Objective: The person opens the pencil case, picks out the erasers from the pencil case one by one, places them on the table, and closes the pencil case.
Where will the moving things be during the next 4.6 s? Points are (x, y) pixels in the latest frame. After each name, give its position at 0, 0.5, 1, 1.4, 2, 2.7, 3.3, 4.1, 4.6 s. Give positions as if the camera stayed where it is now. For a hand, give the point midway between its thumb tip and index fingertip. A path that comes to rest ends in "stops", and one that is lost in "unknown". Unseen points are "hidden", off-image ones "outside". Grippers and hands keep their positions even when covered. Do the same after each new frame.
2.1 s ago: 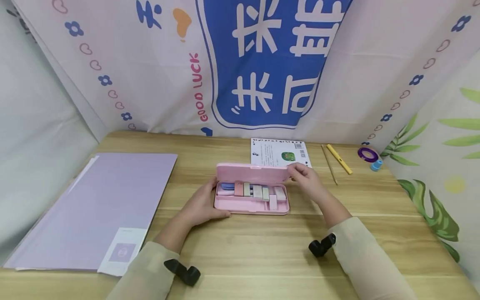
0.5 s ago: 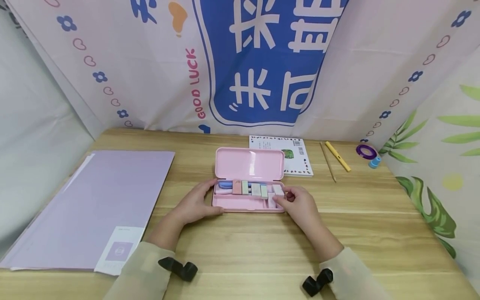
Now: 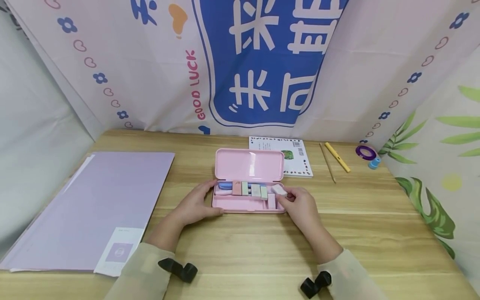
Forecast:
white eraser: (280, 191) (316, 187) (374, 197) stops
light pink eraser: (271, 201) (271, 201) (271, 201) (271, 201) (271, 201) (271, 201) (277, 202) (344, 193) (365, 201)
right hand: (273, 192) (315, 191) (372, 200) (374, 200) (322, 188) (263, 196) (272, 197) (339, 196) (362, 204)

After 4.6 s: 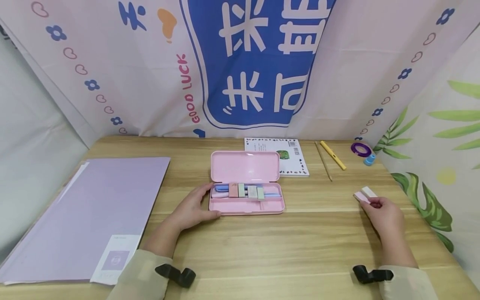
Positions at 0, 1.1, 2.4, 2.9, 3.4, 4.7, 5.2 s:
light green eraser: (260, 193) (260, 193) (271, 190) (326, 189) (353, 199) stops
right hand: (359, 201) (288, 190) (266, 190) (322, 190) (348, 202) (280, 189) (245, 195)

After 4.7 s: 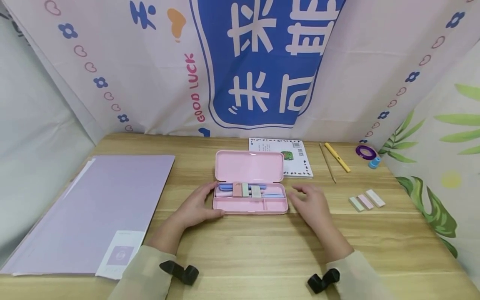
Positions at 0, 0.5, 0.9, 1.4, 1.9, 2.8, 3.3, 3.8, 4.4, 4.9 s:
pale grey eraser: (256, 192) (256, 192) (258, 191) (269, 188) (315, 189) (344, 204) stops
right hand: (284, 189) (249, 194) (251, 194) (263, 190) (310, 190) (338, 206) (324, 195) (268, 190) (239, 191) (243, 191)

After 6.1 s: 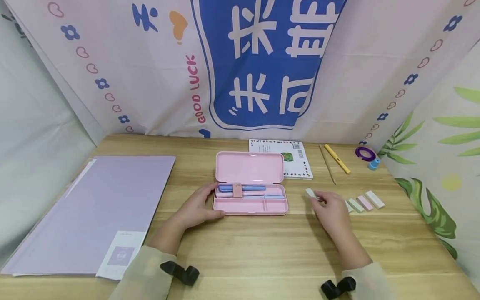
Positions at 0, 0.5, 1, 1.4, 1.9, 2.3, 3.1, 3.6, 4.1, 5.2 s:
light green eraser: (311, 194) (333, 205) stops
salmon pink eraser: (237, 191) (237, 191) (237, 191) (237, 191) (237, 191) (238, 191) (241, 191) (244, 191) (262, 190) (322, 207)
right hand: (306, 194) (328, 206) (326, 203) (294, 194) (252, 191) (233, 193) (234, 191) (239, 194) (257, 191) (317, 210)

